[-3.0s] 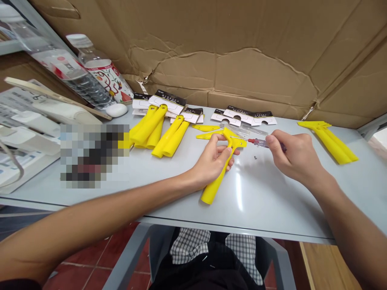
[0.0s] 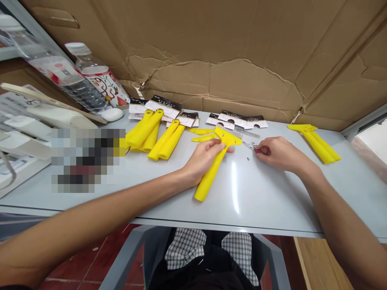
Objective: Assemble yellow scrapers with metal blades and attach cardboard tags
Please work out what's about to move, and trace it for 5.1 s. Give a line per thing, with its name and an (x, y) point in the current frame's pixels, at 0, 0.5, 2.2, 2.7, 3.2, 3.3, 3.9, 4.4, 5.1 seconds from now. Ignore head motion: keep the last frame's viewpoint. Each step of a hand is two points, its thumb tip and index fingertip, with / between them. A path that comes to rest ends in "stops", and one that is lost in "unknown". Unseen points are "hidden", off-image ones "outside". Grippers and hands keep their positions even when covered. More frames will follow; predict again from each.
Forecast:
yellow scraper with blade: (216, 164) (224, 157) (254, 151) (246, 154) (237, 154) (236, 154) (236, 154) (250, 139) (267, 128)
small screwdriver: (258, 149) (253, 167) stops
black and white cardboard tag: (234, 118) (234, 118) (234, 118) (231, 119) (233, 118) (234, 118) (230, 104) (230, 131) (241, 153)
right hand: (260, 154)/(259, 154) (242, 153)/(242, 158) (252, 142)/(231, 141) (241, 145)/(237, 148) (235, 148)/(234, 150) (235, 148)/(234, 150) (235, 150)/(235, 148) (249, 135)/(249, 135) (268, 120)/(272, 125)

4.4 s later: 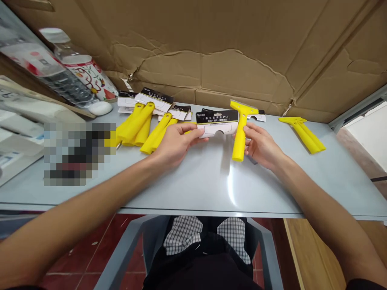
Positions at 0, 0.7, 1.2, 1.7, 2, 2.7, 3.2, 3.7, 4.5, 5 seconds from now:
yellow scraper with blade: (241, 131) (257, 121) (248, 125) (243, 127) (237, 132) (242, 133) (236, 137) (226, 127) (222, 125) (224, 131)
black and white cardboard tag: (217, 122) (229, 143) (227, 144) (218, 148) (223, 163) (221, 152) (221, 155) (218, 149) (215, 147) (224, 145)
left hand: (208, 131)/(203, 135) (218, 151)/(215, 159) (219, 150)/(217, 144) (218, 146)/(211, 137) (224, 165)/(220, 140) (221, 153)/(215, 138) (222, 157)/(217, 145) (219, 157)/(210, 139) (219, 154)/(210, 138) (223, 161)/(214, 130)
right hand: (239, 128)/(240, 128) (257, 113)/(262, 118) (245, 122)/(250, 122) (234, 132)/(241, 128) (231, 136)/(235, 131) (231, 137)/(239, 134) (226, 142)/(232, 136) (238, 150)/(238, 145) (225, 144)/(227, 138) (228, 146)/(227, 139)

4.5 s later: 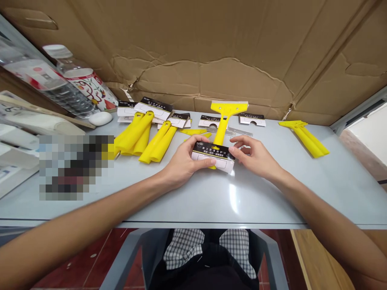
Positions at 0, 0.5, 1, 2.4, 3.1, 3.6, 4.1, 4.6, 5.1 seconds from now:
yellow scraper with blade: (221, 131) (224, 138) (222, 130) (237, 140) (219, 156) (210, 150) (216, 158) (221, 165) (221, 174)
black and white cardboard tag: (213, 156) (223, 155) (220, 155) (226, 169) (219, 150) (202, 125) (201, 124) (216, 137) (222, 146)
left hand: (219, 162)/(209, 145) (223, 169)/(214, 136) (224, 167)/(209, 136) (228, 180)/(226, 158) (223, 157)/(216, 140) (208, 133)/(195, 119) (204, 131)/(190, 119) (210, 141)/(212, 141) (215, 152)/(220, 150)
right hand: (225, 151)/(227, 144) (228, 153)/(228, 145) (225, 154)/(228, 147) (250, 125)/(248, 125) (233, 138)/(227, 138) (209, 183)/(213, 172) (212, 165)/(214, 168) (222, 169)/(213, 158) (218, 175)/(215, 163)

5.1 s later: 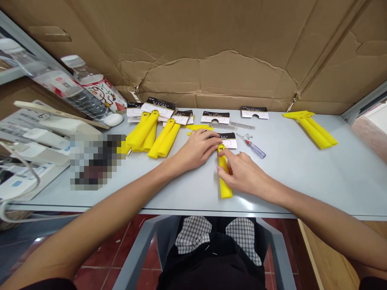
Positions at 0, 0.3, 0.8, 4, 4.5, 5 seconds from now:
yellow scraper with blade: (223, 168) (225, 164) (158, 134) stops
black and white cardboard tag: (224, 140) (223, 136) (164, 110) stops
yellow scraper handle: (311, 129) (311, 129) (311, 129) (311, 129) (309, 126) (300, 133)
left hand: (216, 146)/(222, 145) (214, 146)/(223, 137) (216, 176)/(220, 163) (204, 140)/(209, 138) (213, 140)/(220, 132) (211, 137)/(216, 135)
right hand: (219, 167)/(218, 157) (218, 165)/(219, 155) (237, 178)/(237, 159) (242, 180)/(239, 168) (304, 128)/(311, 122) (297, 126)/(305, 130)

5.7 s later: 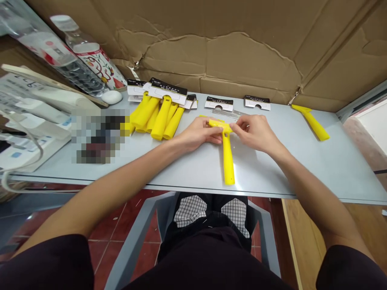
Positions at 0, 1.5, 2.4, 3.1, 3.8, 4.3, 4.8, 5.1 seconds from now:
small screwdriver: hidden (252, 134) (254, 122) (256, 116) (272, 122) hidden hidden hidden
right hand: (231, 126)/(236, 134) (250, 133)/(255, 133) (253, 120)/(252, 119) (254, 116)/(260, 114) (270, 124)/(272, 124) (265, 124)/(269, 123) (256, 119)/(256, 116) (239, 119)/(238, 119)

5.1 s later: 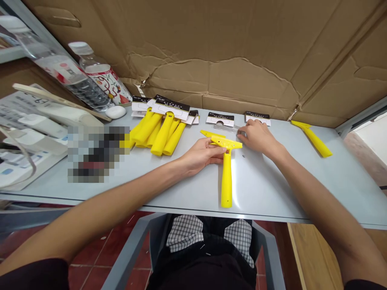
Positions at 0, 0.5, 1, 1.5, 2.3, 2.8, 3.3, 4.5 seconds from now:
yellow scraper handle: (227, 171) (227, 170) (226, 171) (226, 176) (227, 177) (226, 177) (226, 178) (228, 189)
metal blade: (239, 129) (227, 131) (234, 123) (236, 129) (231, 137) (238, 146) (246, 141) (248, 152)
left hand: (230, 150)/(228, 146) (229, 150)/(228, 145) (230, 150)/(229, 145) (231, 152)/(229, 147) (232, 152)/(230, 146) (231, 153)/(229, 148) (231, 153)/(230, 148) (237, 165)/(235, 159)
right hand: (239, 134)/(239, 134) (242, 136)/(240, 138) (249, 135)/(256, 134) (249, 138)/(257, 140) (244, 143)/(240, 136) (246, 141)/(248, 139) (249, 136)/(253, 125) (234, 149)/(237, 144)

